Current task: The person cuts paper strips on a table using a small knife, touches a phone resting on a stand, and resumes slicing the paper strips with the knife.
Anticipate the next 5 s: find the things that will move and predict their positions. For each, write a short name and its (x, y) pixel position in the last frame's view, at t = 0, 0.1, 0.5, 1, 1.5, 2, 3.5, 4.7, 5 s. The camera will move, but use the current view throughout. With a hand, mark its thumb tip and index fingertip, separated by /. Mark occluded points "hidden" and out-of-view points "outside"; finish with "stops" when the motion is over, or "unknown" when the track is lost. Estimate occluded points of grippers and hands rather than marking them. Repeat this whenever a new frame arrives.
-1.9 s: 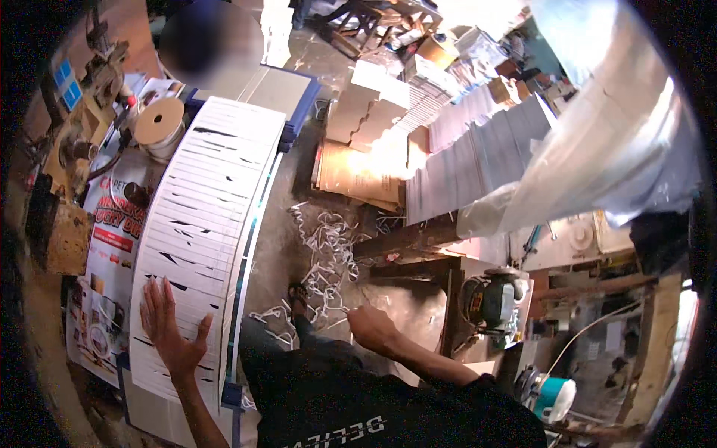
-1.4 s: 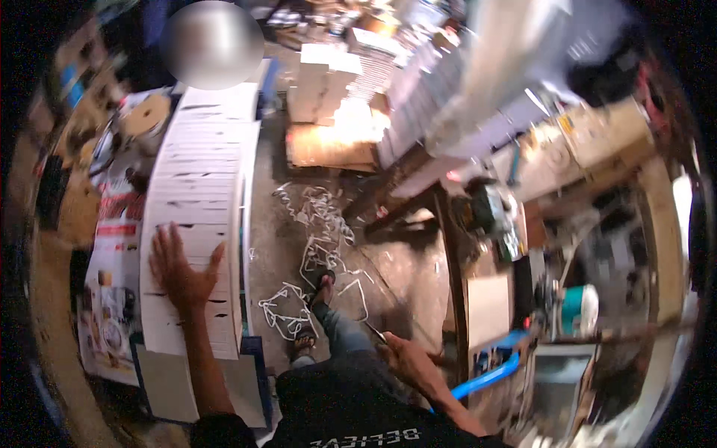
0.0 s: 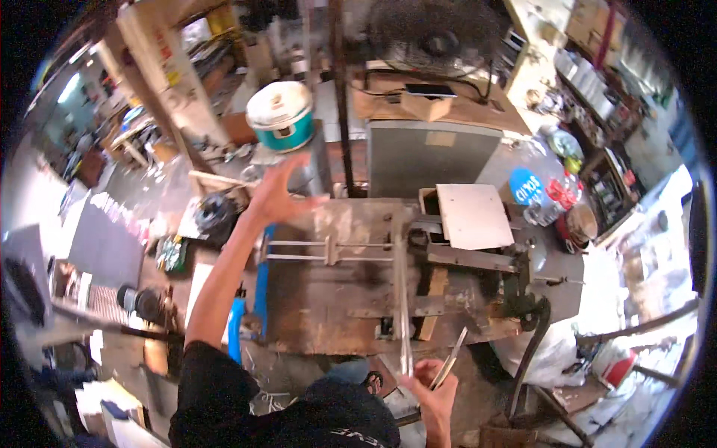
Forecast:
small knife: (449, 361) (447, 368) hidden hidden hidden hidden hidden outside outside
left hand: (320, 200)/(308, 158) (365, 153)/(352, 113) (405, 109)/(395, 93) (407, 107)/(412, 79) (405, 107)/(410, 80) (401, 107)/(408, 79) (398, 103)/(405, 75) outside outside
right hand: (403, 375)/(414, 368) (400, 385)/(413, 381) (388, 408)/(411, 395) (388, 394)/(401, 384) (382, 400)/(392, 389) (382, 409)/(388, 399) (384, 415)/(390, 401) outside outside

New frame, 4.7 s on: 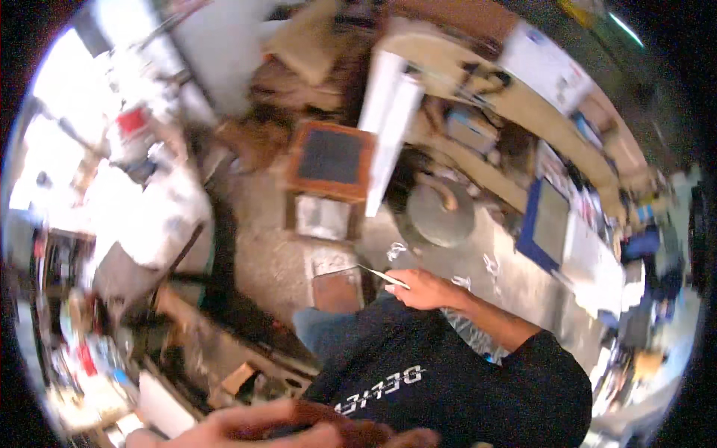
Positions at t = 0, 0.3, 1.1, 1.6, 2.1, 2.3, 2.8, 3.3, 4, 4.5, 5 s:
small knife: (384, 277) (469, 248) (557, 319) (582, 299) (584, 287) (585, 285) (583, 285) (582, 290) (584, 283) (581, 290) (583, 292)
left hand: outside/(464, 429) (565, 321)/(594, 322) (587, 250)/(596, 248) (586, 268)/(594, 258) stops
right hand: (386, 291)/(393, 288) (477, 264)/(471, 252) (551, 327)/(550, 323) (579, 306)/(583, 300) (581, 300)/(587, 288) (582, 297)/(586, 286) (582, 297)/(585, 287) (584, 305)/(583, 295) (583, 293)/(587, 284) (582, 303)/(583, 294) (583, 305)/(585, 294)

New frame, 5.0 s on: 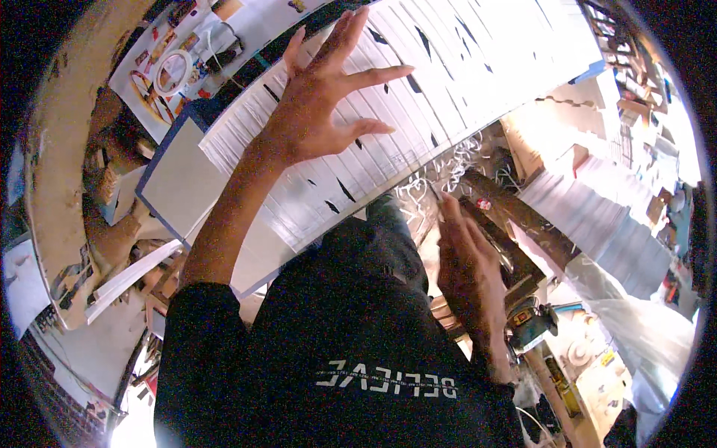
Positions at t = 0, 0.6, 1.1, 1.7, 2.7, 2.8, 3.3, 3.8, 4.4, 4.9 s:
small knife: (436, 192) (419, 196) (404, 181) (419, 199) (386, 171) (387, 172) (387, 172) (389, 171) (402, 188) (428, 218)
left hand: (388, 132)/(403, 72) (397, 126)/(402, 65) (397, 127)/(400, 67) (396, 126)/(401, 66) (362, 129)/(362, 69) (363, 128)/(363, 70) (366, 125)/(362, 72) (366, 127)/(363, 69) (365, 123)/(361, 68) (364, 131)/(363, 72)
right hand: (444, 245)/(440, 204) (430, 244)/(427, 198) (417, 229)/(411, 182) (438, 250)/(430, 205) (402, 220)/(392, 172) (403, 219)/(395, 172) (401, 219)/(396, 174) (404, 221)/(394, 174) (421, 241)/(411, 193) (436, 258)/(433, 236)

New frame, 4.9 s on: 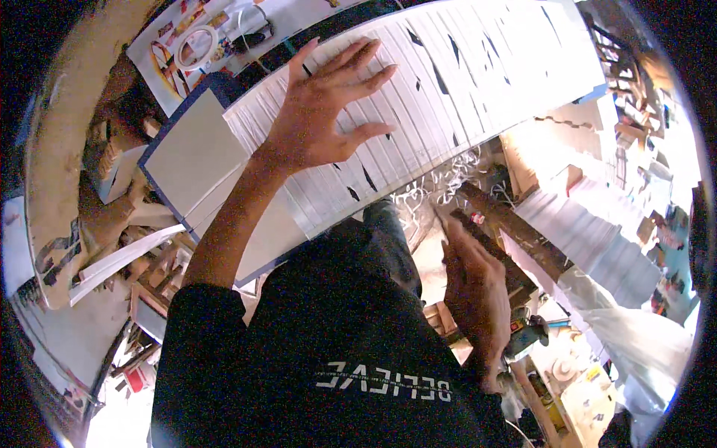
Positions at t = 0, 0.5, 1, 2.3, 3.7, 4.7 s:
small knife: (439, 214) (404, 183) (409, 190) (415, 240) (396, 210) (372, 197)
left hand: (387, 123)/(393, 67) (387, 126)/(397, 70) (388, 126)/(398, 75) (390, 125)/(395, 91) (355, 155)/(356, 101) (348, 174)/(349, 108)
right hand: (446, 253)/(443, 232) (416, 221)/(413, 188) (433, 236)/(421, 205) (423, 258)/(419, 241) (409, 256)/(403, 215) (383, 242)/(380, 201)

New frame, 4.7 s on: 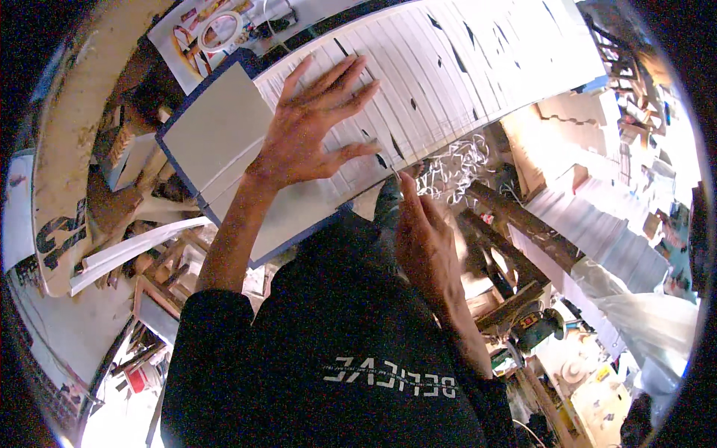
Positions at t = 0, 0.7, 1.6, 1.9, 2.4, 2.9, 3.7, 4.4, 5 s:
small knife: (395, 172) (410, 183) (394, 170) (387, 169) (397, 187) (386, 175) (379, 174) (420, 206) (367, 175)
left hand: (373, 147)/(376, 84) (373, 143)/(377, 82) (364, 144)/(376, 78) (364, 144)/(378, 81) (364, 142)/(377, 78) (353, 152)/(376, 75) (354, 147)/(381, 78) (350, 155)/(361, 87) unknown
right hand: (406, 220)/(404, 175) (425, 232)/(416, 188) (404, 213)/(405, 182) (397, 206)/(396, 175) (414, 231)/(406, 195) (397, 221)/(396, 180) (391, 212)/(387, 174) (426, 257)/(420, 218) (380, 216)/(373, 179)

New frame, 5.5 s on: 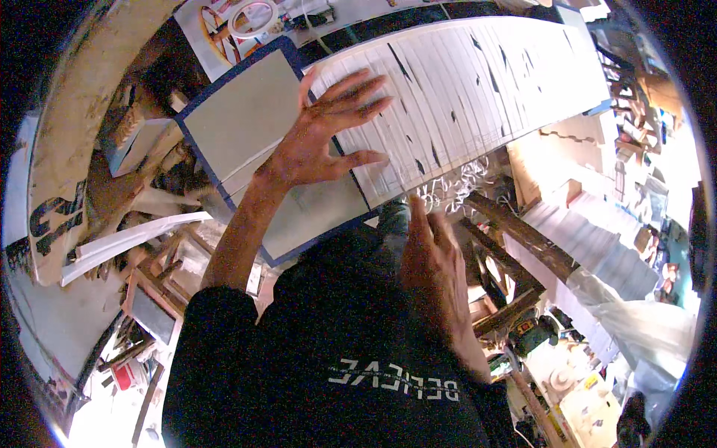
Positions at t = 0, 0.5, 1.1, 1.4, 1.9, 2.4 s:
small knife: (407, 194) (411, 204) hidden hidden hidden (387, 186)
right hand: (416, 242)/(416, 196) (418, 261)/(420, 212) (403, 241)/(405, 209) (389, 225)/(391, 219) (445, 249)/(451, 209) (399, 234)/(397, 189)

